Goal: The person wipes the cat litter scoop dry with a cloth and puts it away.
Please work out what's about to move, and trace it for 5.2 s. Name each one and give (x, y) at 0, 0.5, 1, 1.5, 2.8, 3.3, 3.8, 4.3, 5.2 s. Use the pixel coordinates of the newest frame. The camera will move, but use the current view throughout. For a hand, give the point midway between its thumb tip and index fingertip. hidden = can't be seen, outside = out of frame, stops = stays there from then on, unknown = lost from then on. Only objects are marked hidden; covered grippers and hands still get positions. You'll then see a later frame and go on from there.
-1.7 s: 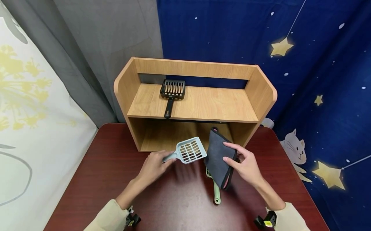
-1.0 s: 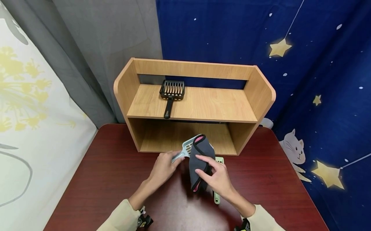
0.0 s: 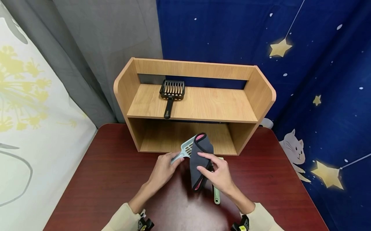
light blue litter scoop: (187, 149) (187, 155) (177, 145) (171, 137) (168, 131) stops
light green litter scoop: (216, 191) (216, 191) (216, 191) (216, 191) (216, 191) (216, 191) (216, 191) (216, 191) (215, 172)
dark gray and pink cloth: (201, 160) (214, 156) (227, 157) (239, 163) (249, 166) stops
left hand: (179, 157) (174, 162) (164, 153) (160, 146) (164, 141) (169, 145) (195, 162) (209, 171) (207, 173)
right hand: (195, 162) (215, 151) (230, 151) (240, 157) (252, 160) stops

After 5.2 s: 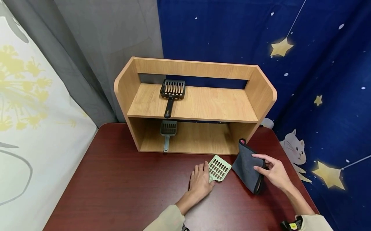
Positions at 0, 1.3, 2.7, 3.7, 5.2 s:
light green litter scoop: (216, 171) (206, 169) (202, 164) (204, 162) (202, 173)
dark gray and pink cloth: (249, 167) (240, 165) (219, 162) (225, 161) (217, 158)
left hand: (207, 172) (195, 171) (194, 167) (192, 166) (188, 173)
right hand: (251, 163) (239, 157) (207, 156) (219, 151) (218, 154)

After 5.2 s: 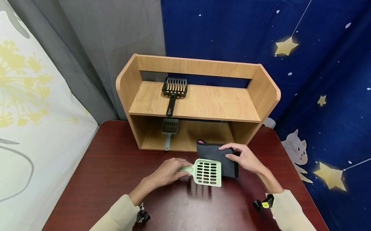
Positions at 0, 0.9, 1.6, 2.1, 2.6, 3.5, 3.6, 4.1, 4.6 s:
light green litter scoop: (203, 172) (200, 167) (213, 165) (204, 161) (204, 161) (206, 161) (204, 160) (196, 153) (194, 147)
dark gray and pink cloth: (219, 158) (225, 158) (211, 152) (227, 154) (227, 154) (208, 148) (215, 147) (228, 156) (216, 156)
left hand: (190, 172) (185, 169) (198, 166) (190, 162) (189, 163) (191, 164) (189, 163) (182, 158) (184, 153)
right hand: (219, 153) (228, 147) (218, 143) (231, 142) (230, 142) (214, 146) (217, 145) (232, 145) (213, 155)

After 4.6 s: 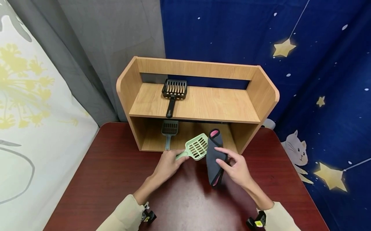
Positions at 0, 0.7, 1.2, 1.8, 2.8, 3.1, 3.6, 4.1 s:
light green litter scoop: (194, 148) (193, 149) (192, 145) (192, 144) (191, 136) (190, 135) stops
dark gray and pink cloth: (216, 157) (217, 159) (202, 164) (233, 158) (264, 166) (252, 167) (237, 167) (236, 168)
left hand: (184, 154) (183, 156) (184, 153) (180, 151) (184, 148) (186, 145) (190, 145) (191, 145)
right hand: (213, 156) (215, 152) (201, 159) (237, 152) (263, 162) (246, 166) (227, 171) (218, 176)

